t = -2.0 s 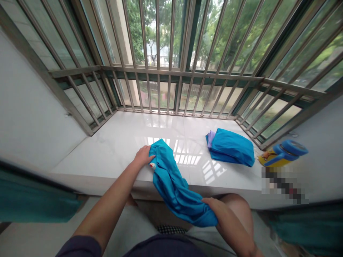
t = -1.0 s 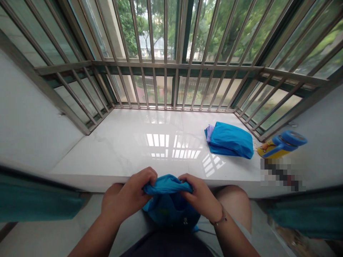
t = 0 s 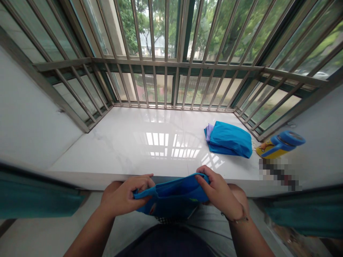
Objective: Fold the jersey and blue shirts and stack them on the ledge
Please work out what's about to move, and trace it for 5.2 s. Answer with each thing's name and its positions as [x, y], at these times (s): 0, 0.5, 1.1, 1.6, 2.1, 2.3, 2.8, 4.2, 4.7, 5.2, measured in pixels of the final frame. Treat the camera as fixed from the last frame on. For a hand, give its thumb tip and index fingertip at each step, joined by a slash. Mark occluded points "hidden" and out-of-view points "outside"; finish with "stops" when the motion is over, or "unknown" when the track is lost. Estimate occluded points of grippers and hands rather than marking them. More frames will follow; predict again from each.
turquoise jersey with chest logo: [173, 198] [190, 196] [189, 198] [177, 193] [171, 191] [173, 188] [168, 191] [170, 132] [168, 140] [166, 143]
left hand: [151, 194]/[141, 198] [147, 195]/[145, 196] [172, 188]/[173, 191] [146, 176]/[151, 173] [127, 176]/[131, 172] [136, 183]/[138, 179] [113, 184]/[117, 179] [161, 148]/[156, 139] [134, 165]/[135, 163] [128, 169]/[128, 165]
right hand: [196, 175]/[196, 177] [201, 179]/[205, 184] [196, 182]/[202, 188] [197, 191]/[201, 188] [202, 182]/[201, 185] [211, 176]/[209, 179] [215, 193]/[211, 190] [191, 157]/[192, 153] [198, 165]/[196, 165] [207, 167]/[202, 162]

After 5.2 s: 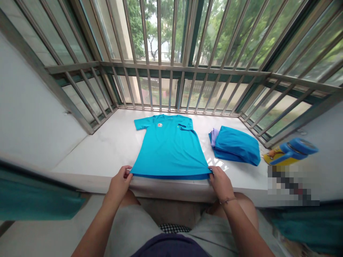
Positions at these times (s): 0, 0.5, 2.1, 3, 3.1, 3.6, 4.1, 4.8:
turquoise jersey with chest logo: [170, 147] [169, 159] [175, 162] [174, 156] [173, 161] [173, 159] [173, 159] [172, 162]
left hand: [132, 173]/[131, 168] [125, 195]/[130, 193] [181, 131]/[183, 131] [181, 130]/[180, 125] [180, 130]/[180, 125] [179, 129]/[181, 126] [181, 130]/[180, 127] [183, 127]/[181, 123]
right hand: [213, 173]/[208, 168] [215, 200]/[208, 197] unknown

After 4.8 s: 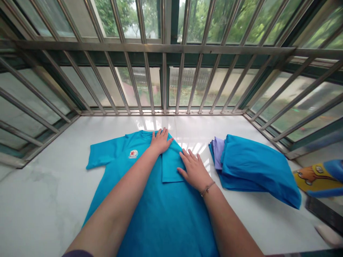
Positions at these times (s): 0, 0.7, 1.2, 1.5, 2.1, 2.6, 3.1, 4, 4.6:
turquoise jersey with chest logo: [156, 200] [148, 191] [146, 194] [147, 195] [149, 194] [147, 193] [151, 191] [149, 192] [149, 194]
left hand: [171, 138]/[168, 130] [102, 152]/[101, 153] [120, 176]/[121, 165] [110, 169]/[118, 164] [103, 169]/[110, 167] [109, 165]/[107, 166] [108, 167]/[115, 162] [108, 167]/[115, 161] [106, 165]/[111, 165]
right hand: [180, 167]/[179, 153] [171, 169]/[169, 157] [138, 174]/[135, 164] [127, 172]/[128, 170] [137, 147]/[142, 147] [138, 141]/[144, 144] [140, 135]/[144, 137] [141, 130]/[146, 131] [142, 179]/[141, 176]

